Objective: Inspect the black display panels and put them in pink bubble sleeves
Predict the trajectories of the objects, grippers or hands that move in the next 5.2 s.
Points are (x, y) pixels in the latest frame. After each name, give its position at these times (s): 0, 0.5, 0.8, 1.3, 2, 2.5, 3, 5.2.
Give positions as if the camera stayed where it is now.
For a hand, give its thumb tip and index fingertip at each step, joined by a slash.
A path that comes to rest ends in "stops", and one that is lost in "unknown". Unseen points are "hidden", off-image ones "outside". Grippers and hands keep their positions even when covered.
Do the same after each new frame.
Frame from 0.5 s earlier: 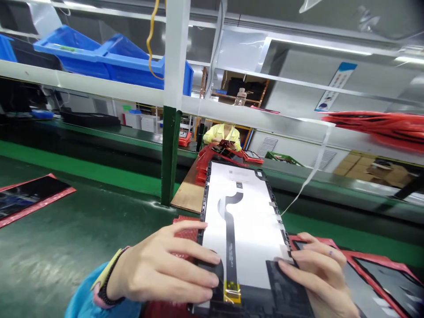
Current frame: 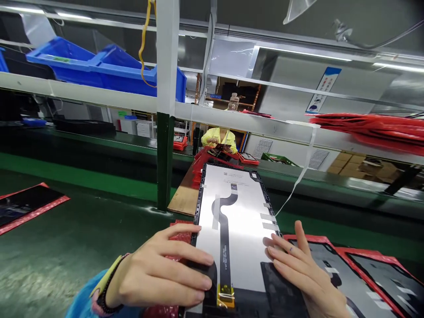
black display panel: (237, 240) (257, 221) (217, 279) outside (108, 267) (107, 263) stops
pink bubble sleeve: (179, 269) (179, 269) outside outside (105, 275) (104, 268) stops
black display panel: hidden hidden hidden (219, 254) (219, 254) (194, 298) (197, 292) (225, 218)
left hand: (192, 295)/(204, 303) (165, 248)/(155, 260) (176, 263)/(165, 268) (168, 256)/(166, 247) (116, 233)/(117, 225) (175, 266)/(171, 259) (181, 244)/(175, 235) (175, 201)/(177, 201)
right hand: (286, 270)/(273, 262) (269, 217)/(260, 212) (222, 218)/(219, 221) (234, 234)/(233, 230) (239, 236)/(237, 232) (227, 285)/(226, 276) (229, 282)/(223, 257) (259, 256)/(237, 236)

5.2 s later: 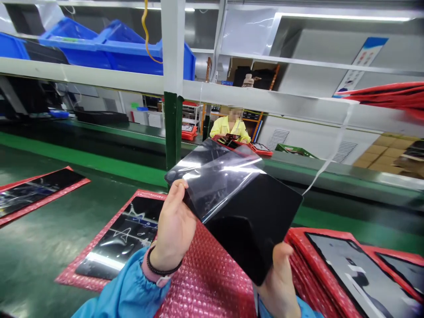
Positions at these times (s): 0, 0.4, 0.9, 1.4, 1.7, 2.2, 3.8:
black display panel: (235, 205) (214, 186) (221, 202) (209, 211) (208, 216) (218, 236) (268, 238)
left hand: (183, 183)/(185, 183) (157, 185)/(163, 186) (163, 173)/(166, 178) (164, 173)/(165, 181) (169, 176)/(166, 185) (183, 189)/(200, 196) (227, 260)/(194, 206)
right hand: (274, 246)/(249, 223) (231, 241)/(229, 226) (231, 254)/(223, 245) (258, 250)/(255, 268) (254, 238)/(248, 250) (235, 250)/(242, 215) unknown

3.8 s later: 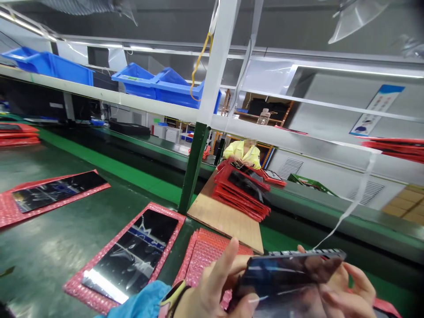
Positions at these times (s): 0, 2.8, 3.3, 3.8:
black display panel: (291, 287) (254, 283) (262, 287) (321, 309)
left hand: (251, 304)/(225, 236) (237, 232)/(242, 214) (254, 273)/(249, 215) (238, 261)/(250, 249)

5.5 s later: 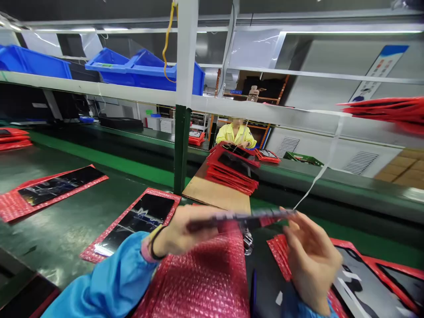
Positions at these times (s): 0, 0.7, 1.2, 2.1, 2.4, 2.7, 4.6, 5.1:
black display panel: (242, 219) (204, 266) (197, 267) (137, 228) (135, 228) (133, 221) stops
pink bubble sleeve: (202, 274) (202, 274) (195, 271) (136, 231) (134, 231) (131, 223) stops
black display panel: hidden hidden hidden (196, 274) (196, 274) (196, 272) (248, 209) (247, 215)
left hand: (219, 228)/(228, 221) (201, 218)/(201, 207) (180, 244)/(182, 240) (140, 213)/(146, 203) (137, 210)/(138, 200) (176, 237)/(179, 226) (230, 227)/(233, 234) (200, 180)/(200, 180)

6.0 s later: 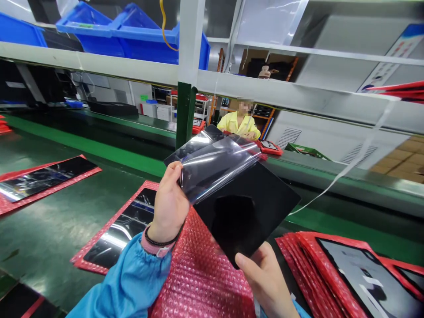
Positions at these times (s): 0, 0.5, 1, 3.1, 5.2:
black display panel: (232, 193) (220, 208) (225, 228) (273, 240) (253, 254)
left hand: (180, 165)/(181, 163) (176, 166)/(174, 170) (187, 174)/(185, 179) (236, 266)/(213, 207) (218, 185)/(224, 182)
right hand: (237, 251)/(234, 238) (267, 270)/(250, 259) (267, 252)/(257, 270) (300, 234)/(308, 244) unknown

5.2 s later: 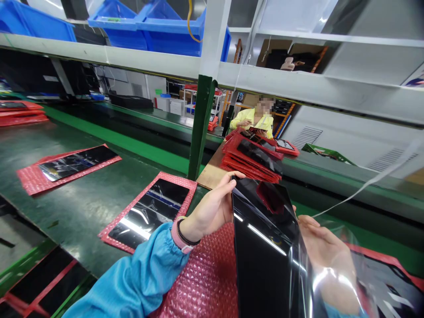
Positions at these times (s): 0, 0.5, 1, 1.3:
black display panel: (270, 252) (269, 254) (330, 241) (276, 232)
left hand: (237, 181)/(242, 178) (234, 176)/(246, 174) (256, 224)/(271, 202) (242, 219)/(256, 215)

